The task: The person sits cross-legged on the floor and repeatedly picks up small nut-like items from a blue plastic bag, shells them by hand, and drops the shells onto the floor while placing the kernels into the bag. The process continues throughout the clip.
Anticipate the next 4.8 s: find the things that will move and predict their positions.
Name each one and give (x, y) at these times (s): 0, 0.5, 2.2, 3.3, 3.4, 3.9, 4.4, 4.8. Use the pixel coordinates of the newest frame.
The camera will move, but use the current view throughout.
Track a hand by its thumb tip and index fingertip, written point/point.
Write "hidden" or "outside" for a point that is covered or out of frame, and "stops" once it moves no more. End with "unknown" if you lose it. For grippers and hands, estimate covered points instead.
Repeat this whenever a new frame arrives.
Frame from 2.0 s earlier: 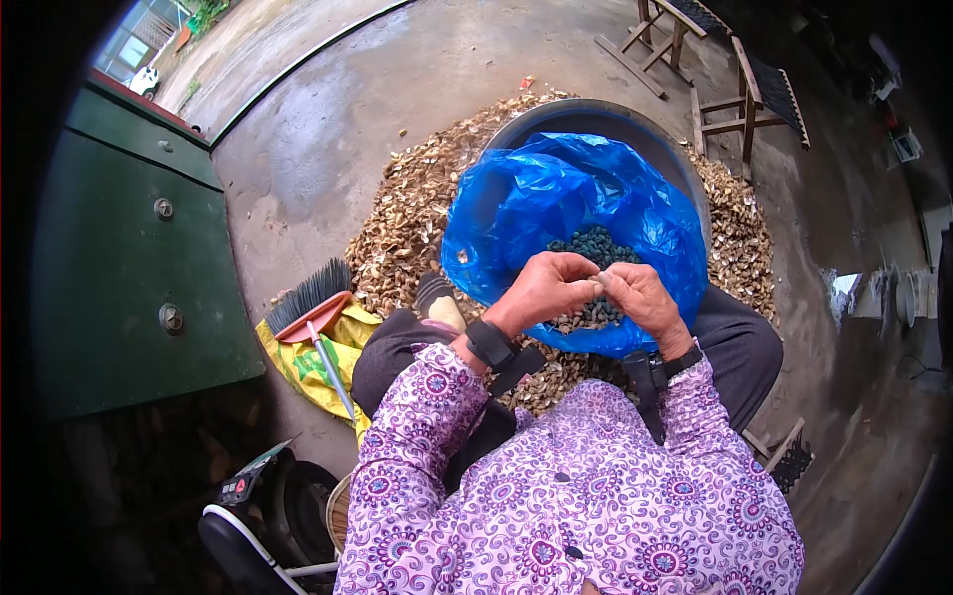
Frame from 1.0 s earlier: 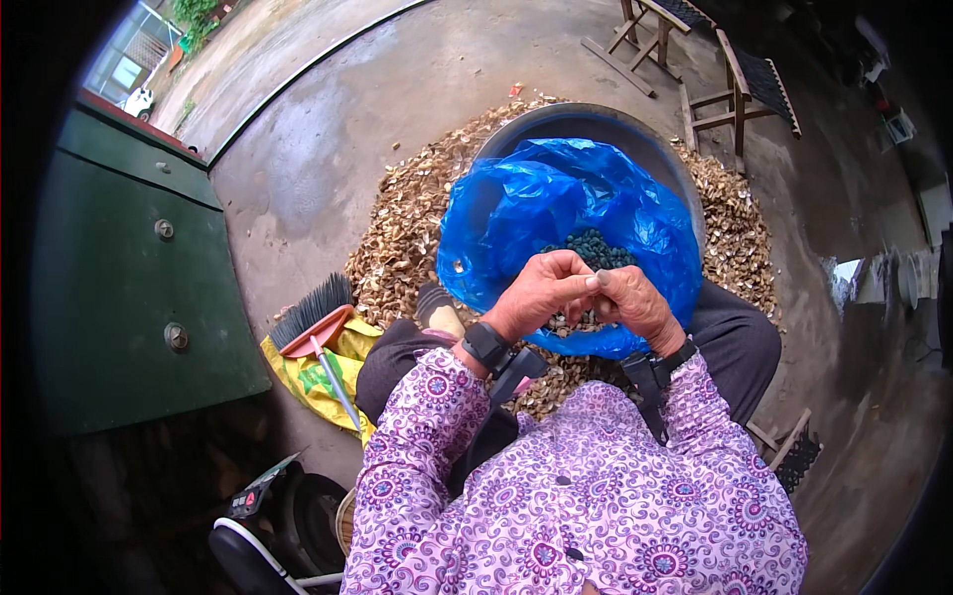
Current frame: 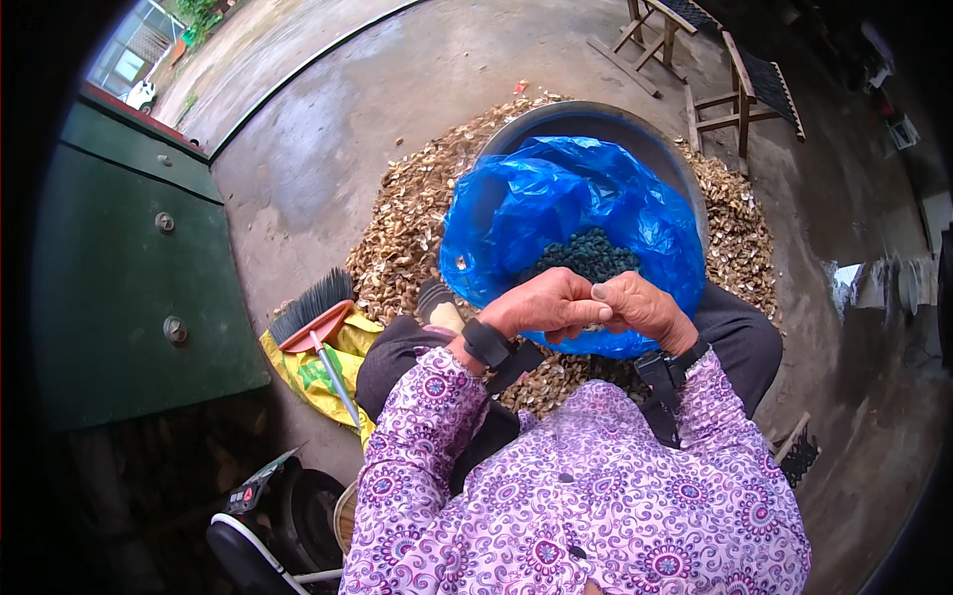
left hand: (611, 310)/(589, 327) (622, 296)/(613, 321) (614, 284)/(612, 274) (606, 276)/(604, 280) (606, 272)/(598, 277) (581, 255)/(579, 254) (571, 279)/(570, 273) (546, 231)/(551, 238)
right hand: (600, 283)/(608, 321) (616, 280)/(628, 317) (624, 289)/(620, 278) (616, 276)/(611, 279) (618, 273)/(612, 278) (618, 268)/(617, 270) (604, 300)/(601, 293) (607, 278)/(605, 258)

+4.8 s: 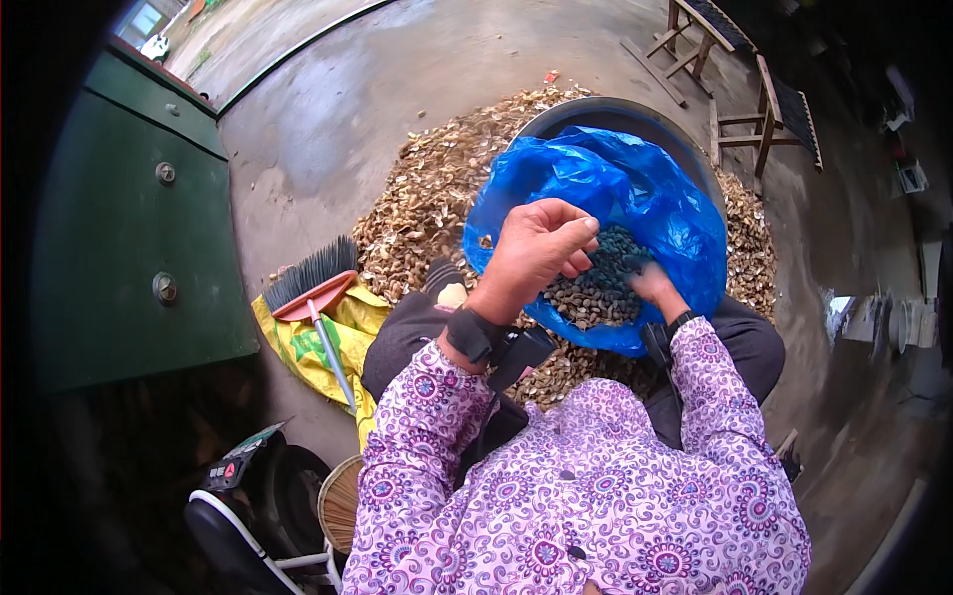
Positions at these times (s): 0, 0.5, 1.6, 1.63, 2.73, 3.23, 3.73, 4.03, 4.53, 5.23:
left hand: (596, 221)/(596, 229) (596, 239)/(599, 246) (610, 247)/(610, 252) (611, 247)/(611, 252) (625, 258)/(615, 258) (629, 257)/(624, 257) (634, 274)/(628, 273) (629, 280)/(625, 279) (627, 280)/(623, 282) (624, 265)/(615, 263)
right hand: (622, 277)/(621, 257) (590, 253)/(588, 253) (627, 265)/(629, 261) (627, 265)/(629, 262) (636, 282)/(636, 263) (637, 269)/(628, 259) (638, 276)/(630, 274) (636, 283)/(631, 277) (636, 284)/(630, 280) (641, 269)/(634, 273)

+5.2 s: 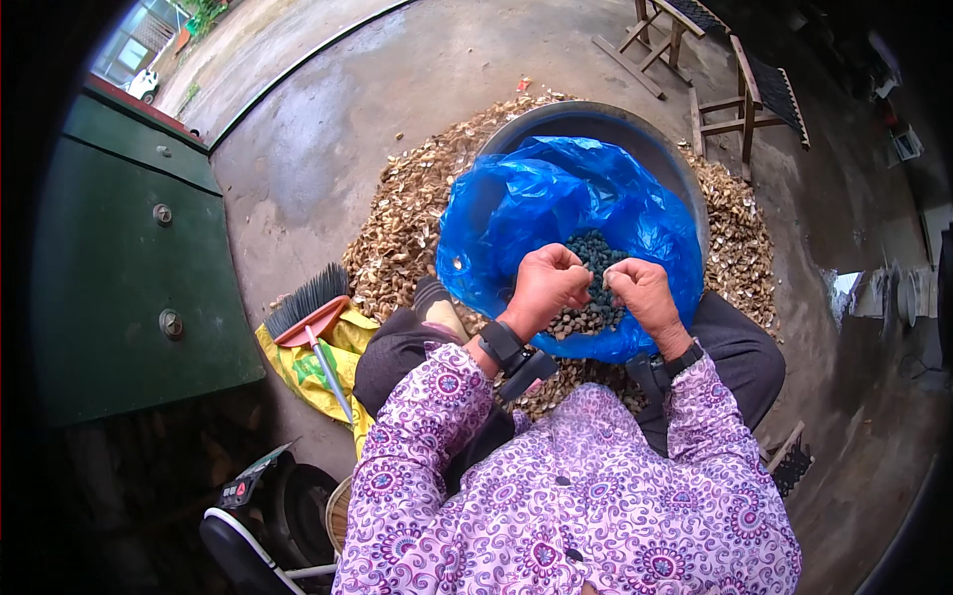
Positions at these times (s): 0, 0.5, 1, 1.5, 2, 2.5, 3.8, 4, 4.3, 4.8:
left hand: (591, 273)/(583, 271) (575, 359)/(571, 351) (583, 296)/(577, 289) (596, 287)/(593, 286) (594, 277)/(586, 273) (597, 281)/(592, 279) (590, 281)/(585, 282) (580, 265)/(577, 261) (575, 268)/(575, 264) (571, 360)/(570, 345)
right hand: (613, 273)/(607, 278) (599, 313)/(598, 305) (598, 299)/(598, 290) (603, 281)/(595, 282) (601, 281)/(594, 275) (601, 280)/(593, 276) (599, 280)/(593, 282) (610, 272)/(604, 274) (613, 267)/(610, 270) (601, 313)/(597, 310)

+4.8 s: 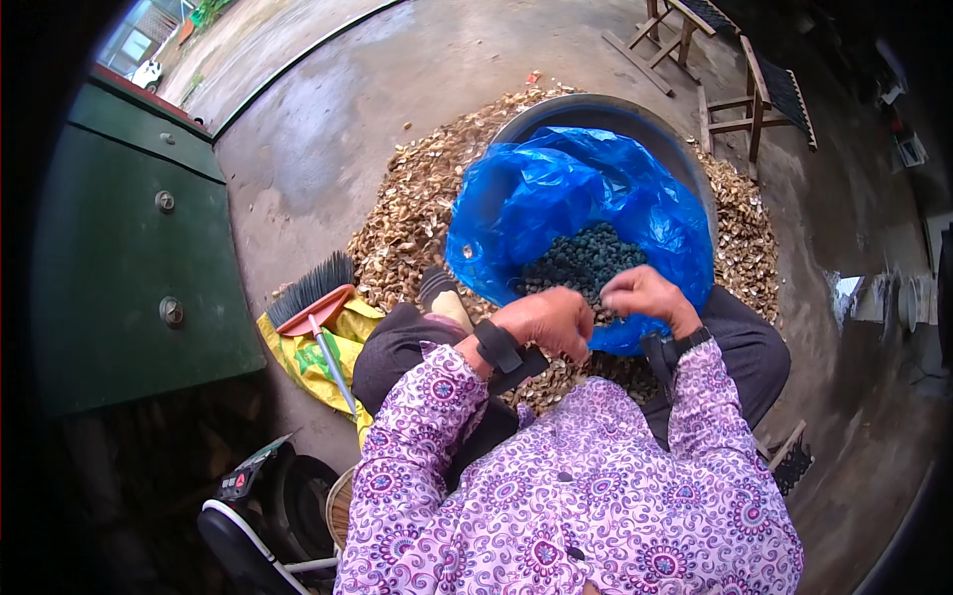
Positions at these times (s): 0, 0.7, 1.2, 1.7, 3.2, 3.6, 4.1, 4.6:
left hand: (581, 352)/(579, 338) (577, 267)/(574, 272) (590, 268)/(588, 265) (575, 268)/(573, 266) (610, 282)/(604, 277) (613, 287)/(609, 281) (611, 277)/(610, 283) (608, 272)/(609, 273)
right hand: (611, 305)/(606, 303) (599, 253)/(596, 242) (589, 271)/(588, 262) (584, 255)/(581, 244) (612, 282)/(603, 279) (616, 286)/(610, 280) (616, 282)/(614, 279) (629, 269)/(619, 271)

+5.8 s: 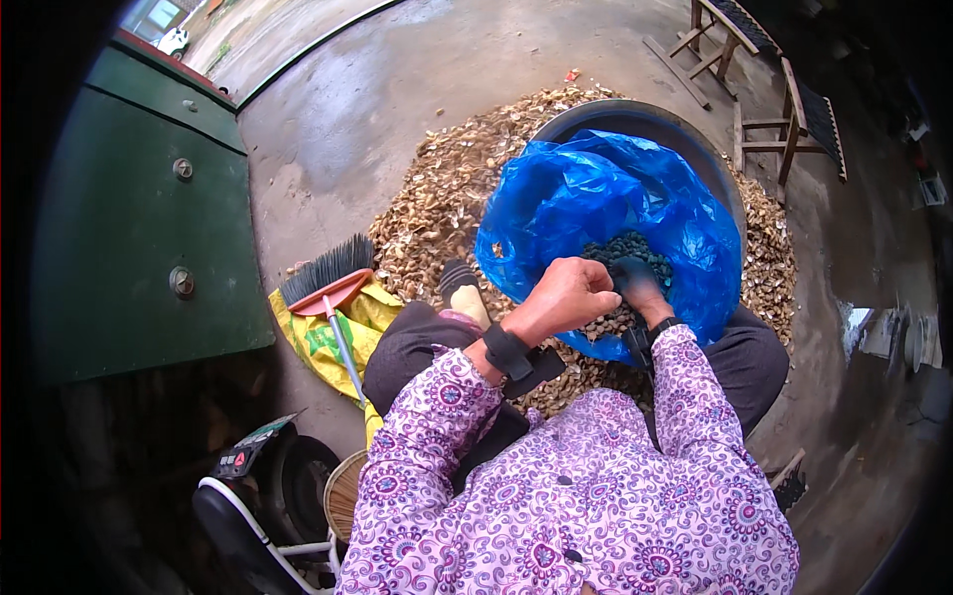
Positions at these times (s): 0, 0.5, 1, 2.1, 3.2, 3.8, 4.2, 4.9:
peanut pod: hidden (621, 277) (636, 280) (634, 297) (637, 283) (630, 283) (628, 277) hidden
left hand: (614, 300)/(605, 293) (610, 274)/(602, 262) (635, 281)/(631, 277) (636, 302)/(632, 301) (643, 283)/(632, 285) (626, 271)/(624, 270) (624, 264)/(624, 264) (621, 287)/(613, 291)
right hand: (613, 274)/(611, 266) (626, 278)/(626, 271) (644, 280)/(636, 276) (639, 303)/(638, 303) (641, 278)/(644, 296) (648, 270)/(643, 286) (647, 274)/(657, 289) (633, 284)/(632, 273)

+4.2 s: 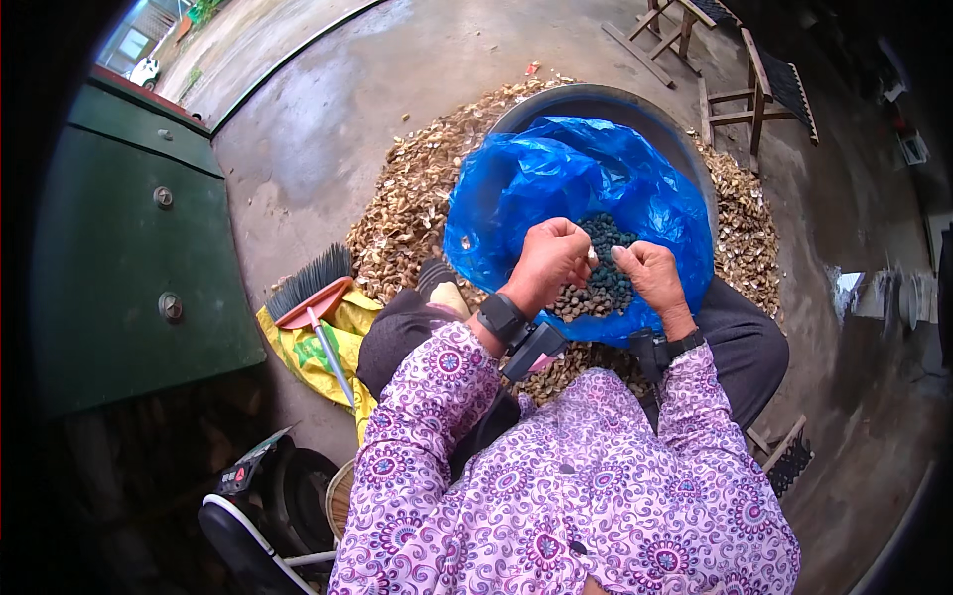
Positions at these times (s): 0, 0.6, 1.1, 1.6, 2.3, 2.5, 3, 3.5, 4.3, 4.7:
left hand: (587, 245)/(587, 244) (585, 267)/(580, 272) (588, 269)/(581, 272) (568, 348)/(566, 339) (596, 280)/(591, 273) (597, 277)/(594, 270) (602, 271)/(602, 266) (604, 277)/(603, 272) (604, 287)/(603, 283) (588, 275)/(585, 275)
right hand: (614, 253)/(627, 267) (607, 267)/(606, 256) (605, 276)/(602, 265) (606, 279)/(610, 280) (606, 276)/(599, 284) (609, 278)/(599, 284) (617, 277)/(609, 279) (614, 285)/(601, 281) (609, 291)/(597, 284) (599, 284)/(590, 277)

